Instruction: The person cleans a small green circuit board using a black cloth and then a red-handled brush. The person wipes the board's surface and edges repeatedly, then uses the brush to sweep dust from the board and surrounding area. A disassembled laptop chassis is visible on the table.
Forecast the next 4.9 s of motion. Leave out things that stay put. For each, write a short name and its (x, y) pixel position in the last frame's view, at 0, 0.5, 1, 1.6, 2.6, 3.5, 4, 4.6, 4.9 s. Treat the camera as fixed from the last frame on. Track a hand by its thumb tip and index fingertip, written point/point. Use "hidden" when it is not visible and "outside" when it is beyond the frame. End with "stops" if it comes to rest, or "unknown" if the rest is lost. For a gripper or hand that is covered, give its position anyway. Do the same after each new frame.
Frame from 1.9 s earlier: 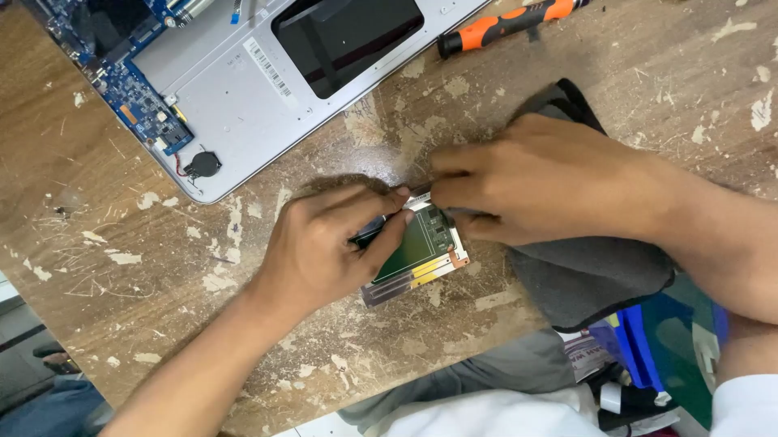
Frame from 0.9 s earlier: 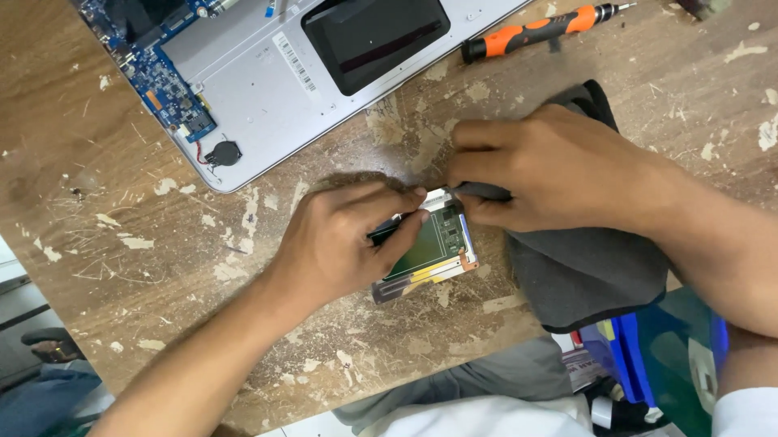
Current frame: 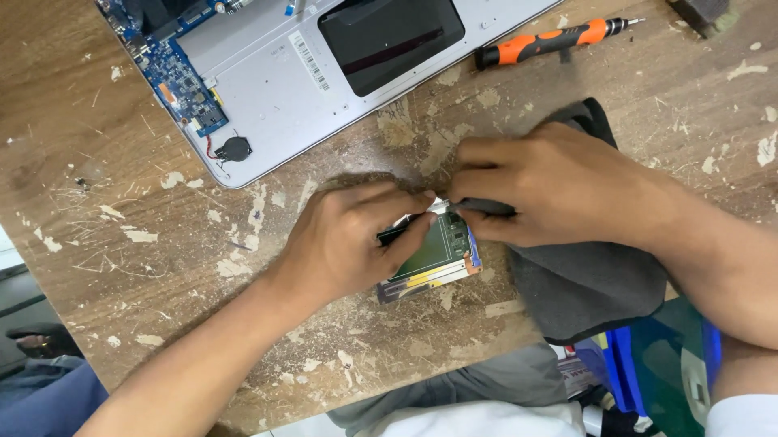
dark gray cloth with black trim: (583, 265) (583, 262) (580, 259) (591, 268) (608, 293) (609, 293) (591, 245) (591, 265) (594, 267)
right hand: (462, 207)/(462, 197) (463, 205)/(461, 194) (462, 199)/(463, 186) (475, 211)/(473, 202) (494, 258)/(489, 254) (491, 256)/(479, 251) (484, 174)/(488, 156) (474, 210)/(473, 199) (478, 220)/(477, 209)

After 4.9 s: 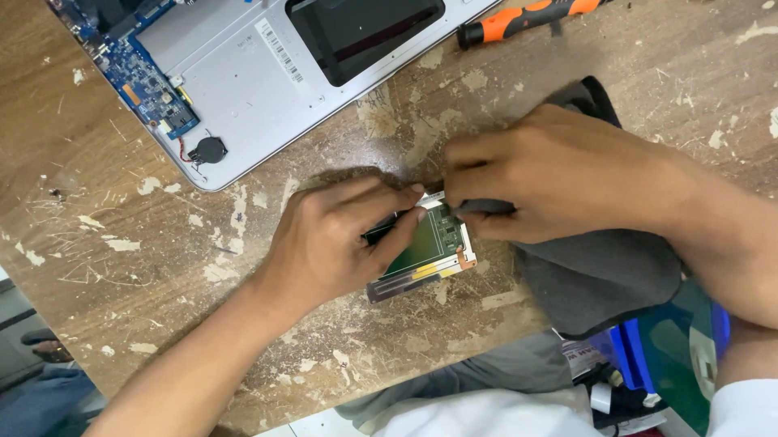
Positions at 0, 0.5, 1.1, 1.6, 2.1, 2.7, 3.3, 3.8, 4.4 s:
dark gray cloth with black trim: (592, 255) (603, 270) (610, 281) (610, 281) (609, 284) (593, 245) (589, 237) stops
right hand: (470, 210)/(468, 199) (483, 245)/(482, 228) (480, 257)/(487, 250) (479, 249)/(472, 246) (473, 248)/(477, 245) (473, 175)/(484, 164) (466, 163)/(478, 144) (467, 166)/(475, 143) (469, 173)/(475, 144)

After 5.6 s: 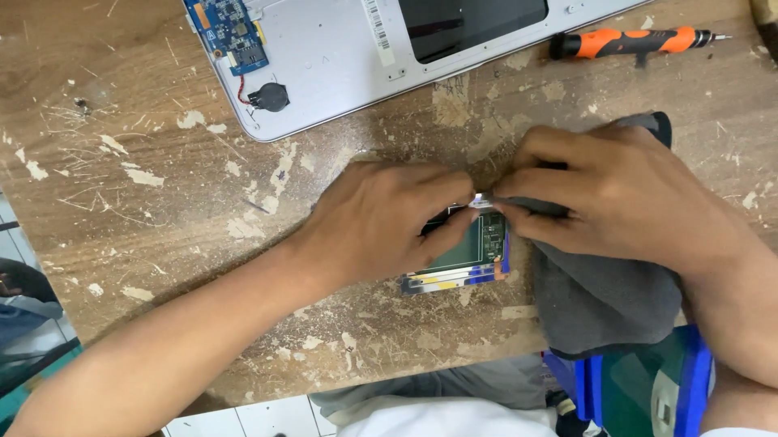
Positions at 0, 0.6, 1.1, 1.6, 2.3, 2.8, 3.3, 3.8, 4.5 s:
small green circuit board in metal frame: (455, 246) (456, 246) (458, 244) (457, 244) (465, 235) (463, 215) (460, 228) (458, 225) (476, 203)
dark gray cloth with black trim: (602, 277) (604, 276) (603, 267) (603, 280) (619, 274) (617, 262) (632, 278) (633, 277) (640, 273)
left hand: (471, 205)/(452, 218) (469, 202)/(455, 219) (472, 207)/(449, 216) (469, 206)/(455, 220) (468, 203)/(489, 184) (460, 183)/(464, 146) (454, 175)/(474, 159) (487, 286)/(490, 165) (476, 263)/(497, 177)
right hand: (503, 201)/(512, 190) (506, 197)/(515, 189) (513, 177)/(529, 173) (504, 209)/(509, 201) (509, 188)/(512, 178) (518, 166)/(522, 154) (512, 214)/(507, 199) (521, 205)/(517, 184) (528, 202)/(527, 181)

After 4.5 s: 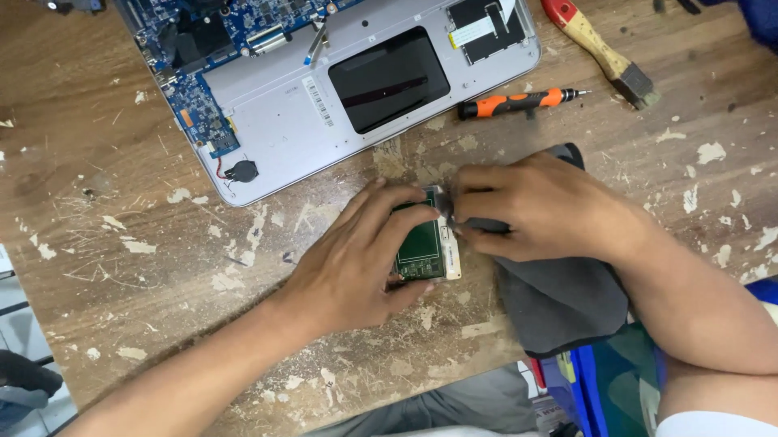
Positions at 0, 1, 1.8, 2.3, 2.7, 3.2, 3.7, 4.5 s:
small green circuit board in metal frame: (419, 238) (419, 236) (419, 238) (420, 240) (417, 218) (413, 223) (417, 218) (421, 219)
dark gray cloth with black trim: (559, 279) (557, 280) (542, 275) (541, 275) (546, 270) (548, 279) (538, 271) (542, 267)
left hand: (430, 289)/(430, 214) (429, 289)/(423, 237) (431, 285)/(439, 233) (430, 287)/(443, 238) (411, 289)/(437, 265) (432, 273)/(409, 240) (424, 261)/(411, 243) (424, 262)/(416, 241)
right hand: (463, 232)/(460, 215) (466, 221)/(467, 209) (437, 204)/(453, 202) (436, 197)/(440, 194) (454, 192)/(452, 185) (456, 228)/(448, 221) (452, 204)/(453, 194) (458, 198)/(457, 188)

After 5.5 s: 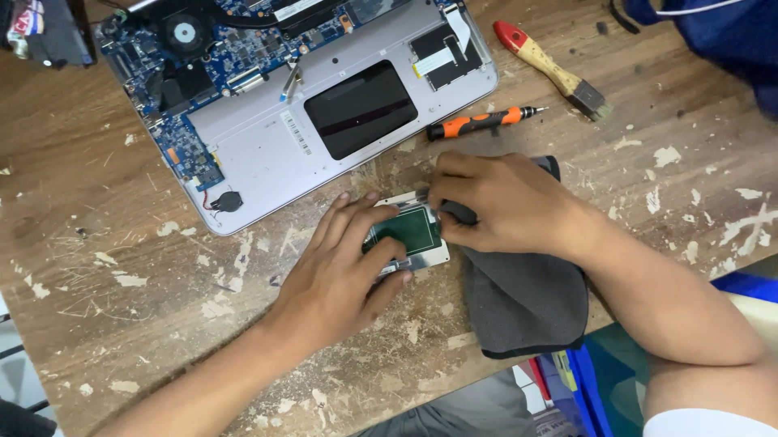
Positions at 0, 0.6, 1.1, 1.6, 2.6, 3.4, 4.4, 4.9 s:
dark gray cloth with black trim: (525, 274) (534, 287) (532, 290) (537, 298) (524, 287) (524, 286) (526, 278) (527, 279)
right hand: (445, 214)/(437, 206) (441, 236)/(440, 231) (442, 247)/(441, 240) (443, 269)/(432, 266) (432, 236)/(432, 233) (430, 230)/(427, 229) stops

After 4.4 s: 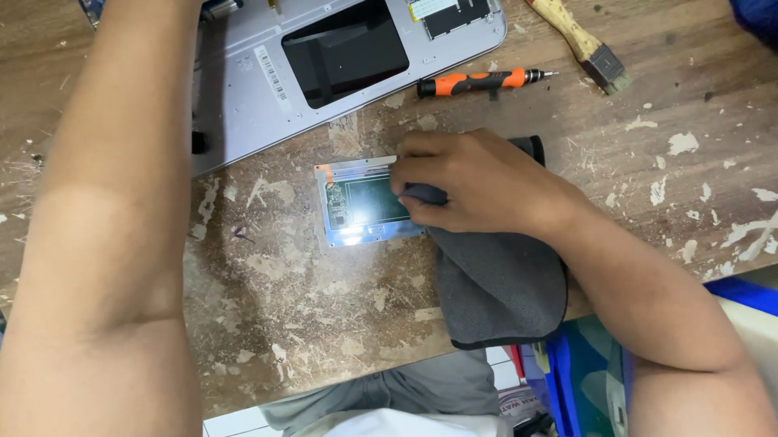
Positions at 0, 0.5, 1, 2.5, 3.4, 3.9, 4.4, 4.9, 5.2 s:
dark gray cloth with black trim: (498, 263) (499, 264) (495, 260) (487, 266) (479, 247) (494, 258) (509, 289) (510, 295) (485, 259)
right hand: (411, 198)/(402, 194) (409, 201)/(398, 196) (420, 188)/(412, 187) (409, 205)/(407, 196) (423, 155)/(426, 147) (439, 179)/(433, 173) (413, 249)/(409, 244) (409, 251)/(408, 247) (409, 186)/(412, 176)

